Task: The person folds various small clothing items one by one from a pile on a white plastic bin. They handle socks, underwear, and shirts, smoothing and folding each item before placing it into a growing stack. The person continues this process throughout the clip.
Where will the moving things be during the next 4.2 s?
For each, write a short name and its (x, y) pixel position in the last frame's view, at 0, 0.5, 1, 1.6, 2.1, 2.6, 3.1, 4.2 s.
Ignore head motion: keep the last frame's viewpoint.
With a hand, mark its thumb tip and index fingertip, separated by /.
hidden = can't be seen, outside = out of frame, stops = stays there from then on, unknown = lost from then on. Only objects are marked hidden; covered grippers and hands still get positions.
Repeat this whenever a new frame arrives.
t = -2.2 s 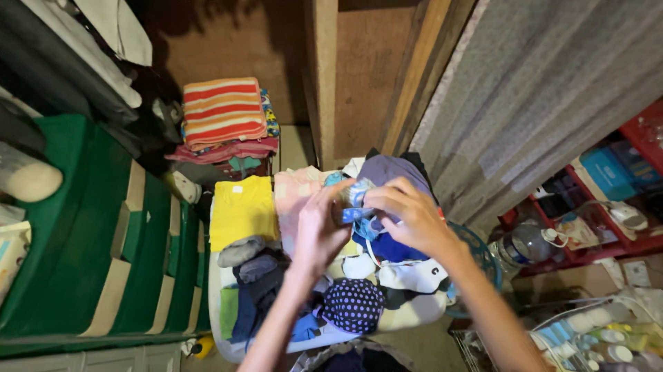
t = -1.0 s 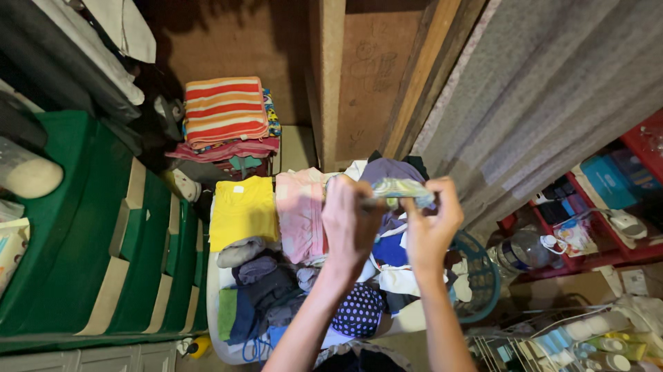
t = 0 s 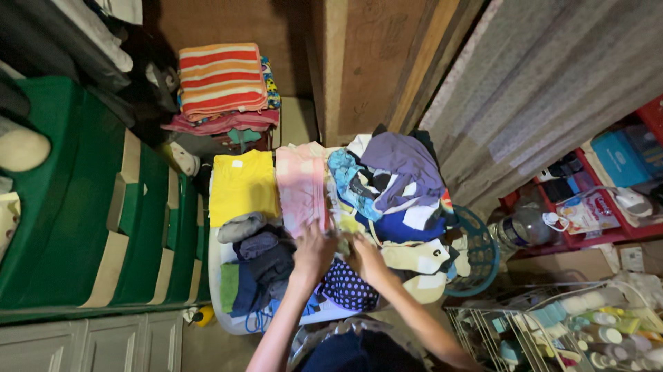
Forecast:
purple underwear with white waistband: (404, 167) (404, 146) (412, 135) (423, 119) (409, 222) (376, 216) (348, 292) (405, 200)
left hand: (340, 235)/(325, 219) (330, 248)/(313, 226) (433, 148)/(429, 98) (355, 70)/(371, 47) (441, 125)/(451, 83) (371, 68)/(407, 43) (317, 134)/(312, 136) (319, 113)/(315, 100)
right hand: (343, 252)/(342, 232) (411, 209)/(410, 194) (453, 116)/(447, 113) (523, 81)/(529, 74) (457, 106)/(443, 108) (485, 198)/(469, 193) (465, 250)/(486, 251) (519, 188)/(527, 175)

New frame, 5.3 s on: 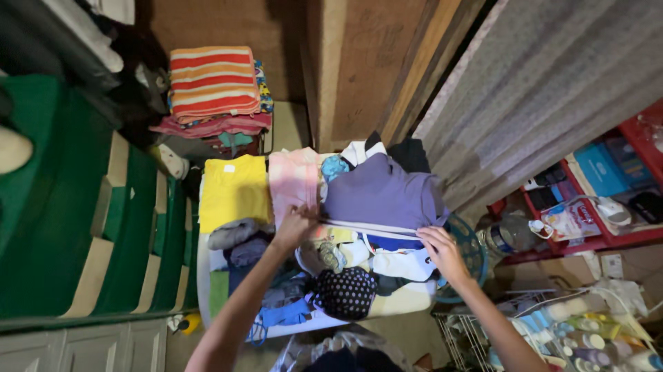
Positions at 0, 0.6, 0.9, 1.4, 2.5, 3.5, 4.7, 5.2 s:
purple underwear with white waistband: (383, 196) (388, 191) (396, 190) (395, 187) (407, 182) (420, 194) (399, 214) (399, 214)
left hand: (314, 227)/(317, 222) (339, 197)/(340, 197) (347, 211)/(349, 196) (346, 183)/(340, 190) (368, 177)/(373, 175) (377, 151)/(378, 149) (408, 185)/(400, 189) (405, 200)/(397, 181)
right hand: (425, 242)/(418, 234) (431, 223)/(428, 220) (426, 233)/(431, 219) (434, 219)/(433, 213) (429, 211)/(432, 202) (465, 210)/(461, 202) (419, 199)/(412, 193) (420, 211)/(418, 205)

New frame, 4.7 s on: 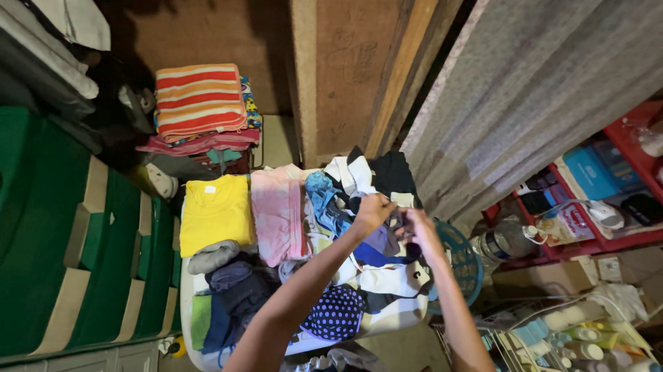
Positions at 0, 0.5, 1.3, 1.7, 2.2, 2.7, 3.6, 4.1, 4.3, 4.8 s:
purple underwear with white waistband: (386, 234) (387, 234) (406, 231) (398, 246) (373, 227) (367, 203) (349, 187) (335, 201) (335, 212) (306, 234)
left hand: (394, 204)/(386, 208) (392, 219)/(383, 200) (401, 195)/(408, 164) (372, 263)/(393, 249) (354, 222)/(360, 210) (345, 213)/(343, 189) (329, 198)/(325, 181) (318, 203)/(323, 189) (330, 242)/(327, 194) (299, 228)/(283, 223)
right hand: (406, 218)/(399, 212) (409, 230)/(406, 224) (425, 215)/(418, 207) (402, 231)/(395, 225) (399, 232)/(383, 219) (371, 214)/(374, 195) (356, 184)/(359, 184) (335, 204)/(345, 193) (335, 197)/(349, 194) (325, 236)/(326, 229)

